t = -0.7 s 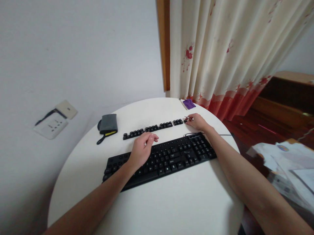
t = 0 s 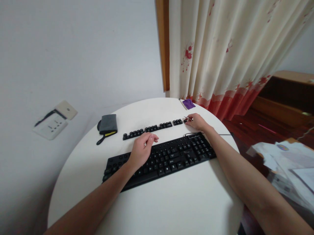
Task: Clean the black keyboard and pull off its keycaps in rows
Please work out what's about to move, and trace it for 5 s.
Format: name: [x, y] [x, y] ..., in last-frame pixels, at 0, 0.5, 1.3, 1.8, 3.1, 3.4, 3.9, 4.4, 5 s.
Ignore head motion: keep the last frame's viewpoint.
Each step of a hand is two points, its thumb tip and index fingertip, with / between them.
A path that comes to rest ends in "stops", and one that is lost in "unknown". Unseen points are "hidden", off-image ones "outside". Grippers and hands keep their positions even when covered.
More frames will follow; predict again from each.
wire keycap puller with black handle: [191, 119] [195, 118] [194, 129] [192, 126] [169, 130] [169, 131] [168, 133] [195, 112] [195, 117]
black keycap: hidden hidden hidden hidden [160, 141] [161, 144] [158, 138] [186, 115] [189, 120]
left hand: [154, 136]/[158, 140] [154, 136]/[158, 141] [154, 136]/[158, 142] [156, 137]/[159, 143] [160, 143]/[162, 140] [161, 145]/[164, 142] [160, 141]/[158, 138] [155, 136]/[157, 137] [152, 135]/[157, 140]
right hand: [186, 123]/[186, 121] [190, 112]/[188, 120] [190, 132]/[191, 135] [183, 120]/[189, 129] [160, 133]/[162, 138] [160, 132]/[163, 140] [162, 136]/[161, 139] [187, 116]/[186, 115] [190, 122]/[190, 120]

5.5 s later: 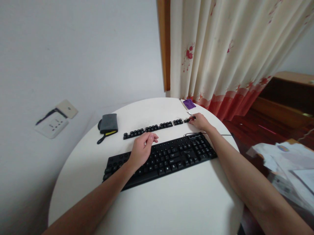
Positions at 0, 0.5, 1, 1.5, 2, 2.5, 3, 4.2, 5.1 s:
wire keycap puller with black handle: [194, 117] [199, 112] [195, 122] [201, 126] [202, 129] [201, 129] [201, 128] [202, 128] [200, 110]
left hand: [153, 135]/[158, 140] [154, 135]/[158, 141] [154, 136]/[157, 141] [154, 136]/[157, 141] [154, 136]/[158, 142] [155, 136]/[159, 142] [156, 136]/[159, 142] [156, 137]/[159, 143] [159, 138]/[162, 137]
right hand: [190, 123]/[189, 120] [193, 113]/[193, 115] [190, 119]/[188, 122] [200, 125]/[197, 127] [199, 129]/[201, 133] [199, 130]/[201, 133] [197, 129]/[198, 131] [194, 125]/[198, 133] [203, 97]/[195, 113]

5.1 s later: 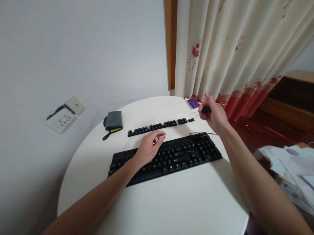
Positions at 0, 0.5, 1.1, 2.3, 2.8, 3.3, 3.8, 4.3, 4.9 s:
wire keycap puller with black handle: [206, 110] [199, 132] [181, 130] [189, 120] [203, 117] [203, 115] [200, 116] [202, 117] [203, 116]
black keycap: hidden hidden [170, 137] [178, 121] [196, 119] [195, 116] [196, 117] stops
left hand: [163, 137]/[166, 136] [164, 137]/[166, 141] [168, 143]/[165, 136] [164, 139]/[161, 136] [158, 134]/[162, 138] [158, 135]/[162, 139] [159, 136]/[162, 140] stops
right hand: [210, 96]/[201, 112] [194, 139]/[197, 134] [171, 138]/[171, 133] [180, 122]/[179, 120] [198, 121]/[198, 118] [199, 117]/[198, 114] [196, 119]/[196, 117] [197, 118]/[197, 119] [199, 121]/[200, 120]

